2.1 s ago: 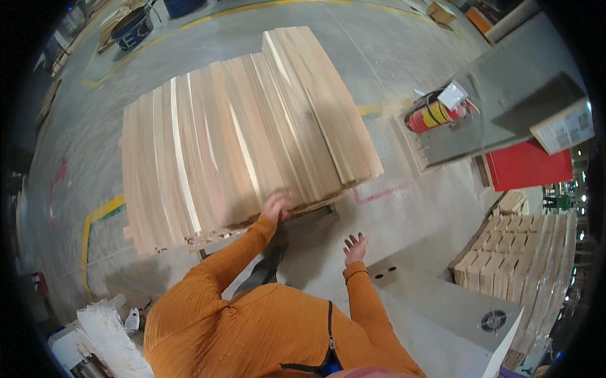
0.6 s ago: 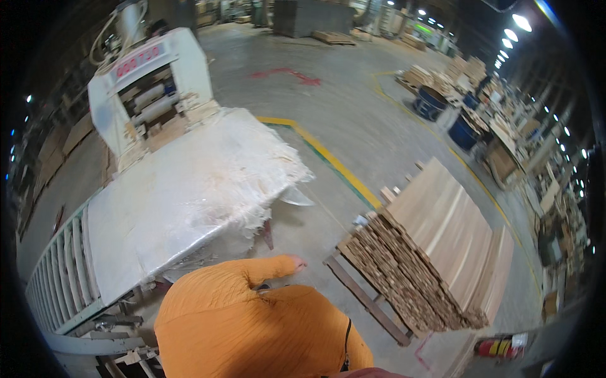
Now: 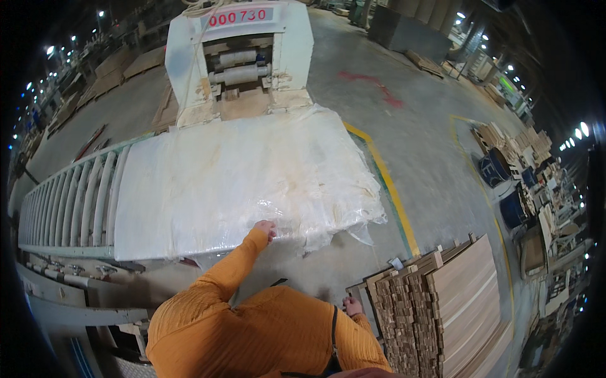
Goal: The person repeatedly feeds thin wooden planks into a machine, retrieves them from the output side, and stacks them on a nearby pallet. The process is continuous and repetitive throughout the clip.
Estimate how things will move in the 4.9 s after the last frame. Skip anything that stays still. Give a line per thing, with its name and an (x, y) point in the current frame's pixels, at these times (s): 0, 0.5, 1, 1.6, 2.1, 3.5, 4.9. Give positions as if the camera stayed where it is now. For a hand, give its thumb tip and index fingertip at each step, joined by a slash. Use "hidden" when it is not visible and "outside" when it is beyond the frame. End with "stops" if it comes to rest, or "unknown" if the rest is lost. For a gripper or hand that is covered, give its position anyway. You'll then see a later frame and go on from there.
thin wooden plank: hidden hidden hidden (247, 78) (247, 78) (243, 98) (344, 223)
left hand: (273, 222)/(275, 227) (266, 220)/(270, 228) (264, 217)/(270, 226) (266, 222)/(270, 227) (261, 191)/(263, 194) (259, 125)/(237, 119) (336, 270)/(336, 267)
right hand: (343, 298)/(343, 300) (354, 295)/(355, 296) (358, 309)/(361, 309) (354, 306)/(357, 305) (336, 296)/(339, 296) (323, 279)/(325, 282) (347, 259)/(332, 261)

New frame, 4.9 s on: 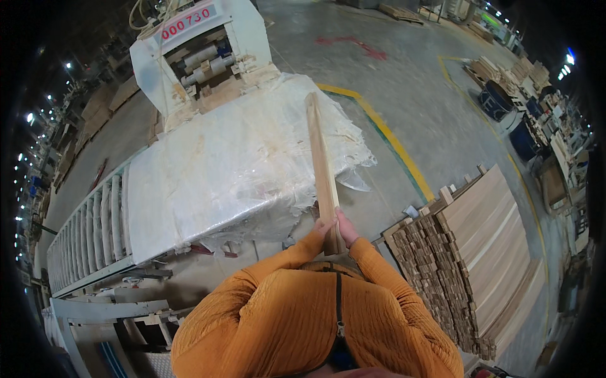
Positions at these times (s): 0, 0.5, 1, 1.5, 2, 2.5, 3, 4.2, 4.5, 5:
thin wooden plank: (322, 170) (321, 165) (323, 153) (325, 141) (326, 138) (326, 148) (322, 143) stops
thin wooden plank with pale edge: hidden hidden (202, 72) (202, 72) (206, 79) (208, 87) (214, 100) (265, 181) (276, 170) (308, 132)
left hand: (330, 221)/(332, 219) (325, 212)/(335, 216) (317, 204)/(321, 204) (217, 120)/(220, 124) (221, 92)/(215, 92) (225, 102)/(214, 108) (230, 117)/(226, 120) (285, 233)/(293, 228) (301, 231)/(305, 228) (293, 211)/(298, 211)
right hand: (338, 208)/(326, 214) (330, 209)/(333, 212) (331, 219)/(340, 214) (328, 194)/(337, 192) (326, 193)/(337, 191) (339, 194)/(348, 184) (354, 209)/(357, 203) (283, 224)/(289, 219) (299, 216)/(304, 211) (315, 191)/(324, 180)

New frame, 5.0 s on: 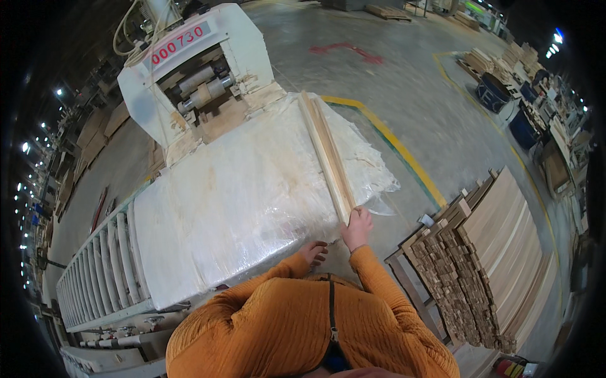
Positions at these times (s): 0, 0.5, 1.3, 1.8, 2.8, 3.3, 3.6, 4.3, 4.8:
thin wooden plank: (336, 158) (336, 158) (342, 154) (351, 164) stops
thin wooden plank with pale edge: (328, 161) (327, 160) (334, 157) (344, 169) stops
thin wooden plank: (203, 94) (203, 94) (205, 102) (209, 110) (251, 173) (293, 219) (302, 218) (316, 199) (327, 170)
left hand: (322, 248)/(327, 245) (315, 228)/(318, 227) (211, 121)/(212, 126) (222, 122)/(215, 129) (268, 187)/(258, 189) (321, 263)/(338, 255) (327, 265)/(340, 262) (329, 249)/(331, 251) (303, 223)/(306, 225)
right hand: (343, 225)/(352, 213) (360, 222)/(365, 199) (373, 220)/(382, 198) (356, 209)/(361, 197) (382, 263)/(385, 253) (320, 249)/(316, 255) (329, 252)/(335, 248) (350, 249)/(357, 244) (363, 220)/(371, 213)

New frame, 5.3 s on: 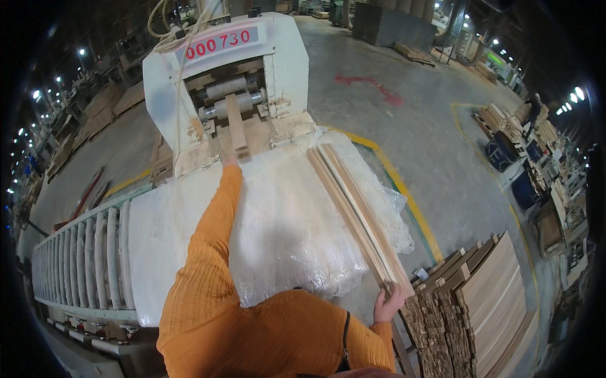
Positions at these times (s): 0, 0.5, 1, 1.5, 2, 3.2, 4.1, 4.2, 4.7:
thin wooden plank: (372, 216) (372, 216) (372, 216) (372, 216) (372, 216) (372, 216) (365, 221) (364, 218) (392, 276)
thin wooden plank with pale edge: (365, 219) (365, 219) (365, 219) (365, 219) (365, 219) (365, 219) (355, 223) (355, 220) (377, 274)
thin wooden plank: (351, 219) (354, 226) (354, 226) (354, 226) (354, 226) (354, 226) (349, 227) (348, 225) (368, 279)
thin wooden plank: (236, 124) (237, 130) (242, 145) (276, 217) (323, 287) (364, 240) (365, 232) (361, 230) (400, 312)
left hand: (233, 146)/(233, 151) (252, 145)/(239, 143) (260, 169)/(242, 171) (285, 230)/(270, 228) (331, 316)/(346, 312) (360, 249)/(353, 242) (345, 252)/(339, 246) (345, 264)/(342, 265) (349, 265)/(363, 256)
right hand: (383, 291)/(394, 283) (372, 289)/(375, 285) (375, 298)/(376, 295) (376, 311)/(376, 307) (329, 297)/(323, 307) (376, 292)/(386, 279) (375, 305)/(401, 278) (379, 304)/(399, 275) (401, 369)/(427, 337)

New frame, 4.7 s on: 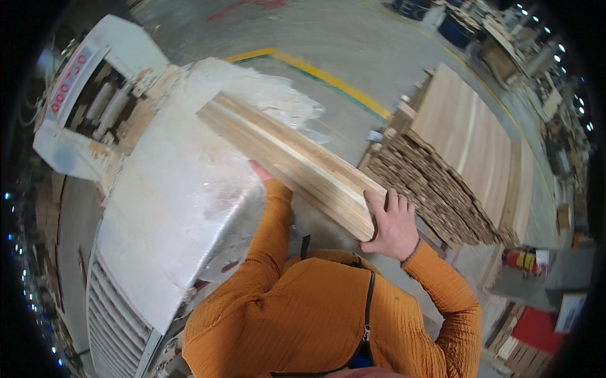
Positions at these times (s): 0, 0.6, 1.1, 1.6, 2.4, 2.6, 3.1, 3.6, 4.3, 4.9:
thin wooden plank: (304, 146) (458, 218) (501, 211) (511, 190) (514, 183) (514, 181) (514, 181) hidden hidden hidden
thin wooden plank with pale edge: (299, 154) (434, 208) hidden hidden hidden hidden hidden hidden hidden hidden
thin wooden plank: (294, 163) (423, 206) hidden hidden hidden hidden hidden hidden hidden hidden
thin wooden plank: (287, 174) (438, 221) hidden hidden hidden hidden hidden hidden hidden hidden
left hand: (251, 160)/(267, 145) (417, 178)/(426, 173) (498, 191)/(495, 200) (507, 180)/(495, 177) (507, 176)/(499, 164) (502, 194)/(499, 179) (425, 234)/(425, 229) (372, 188)/(368, 190) (211, 194)/(213, 196) (223, 204)/(222, 203)
right hand: (368, 243)/(372, 192) (450, 305)/(464, 290) (466, 288)/(458, 287) (492, 239)/(482, 248) (495, 237)/(487, 233) (482, 245)/(474, 248) (418, 282)/(417, 285) (392, 290)/(393, 289) (352, 223)/(353, 220) (330, 228)/(335, 227)

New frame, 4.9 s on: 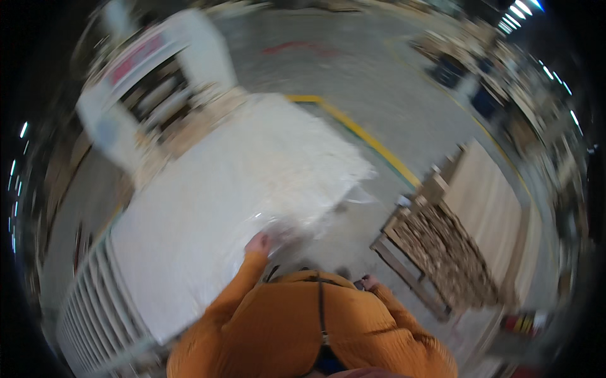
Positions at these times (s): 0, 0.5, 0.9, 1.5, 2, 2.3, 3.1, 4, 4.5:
thin wooden plank: hidden hidden hidden hidden (168, 106) (168, 106) (168, 106) (173, 118) (177, 129)
left hand: (269, 237)/(267, 235) (263, 230)/(259, 233) (249, 231)/(249, 235) (247, 241)/(253, 242) (233, 228)/(236, 233) (219, 214)/(220, 216) (189, 153)/(200, 156) (195, 129)/(182, 135) (201, 143)/(192, 150)
right hand: (356, 279)/(360, 279) (362, 272)/(362, 271) (392, 281)/(394, 281) (395, 272)/(397, 270) (383, 264)/(386, 263) (351, 254)/(353, 253) (349, 264)/(352, 265) (345, 264)/(350, 265) (342, 257)/(346, 258)

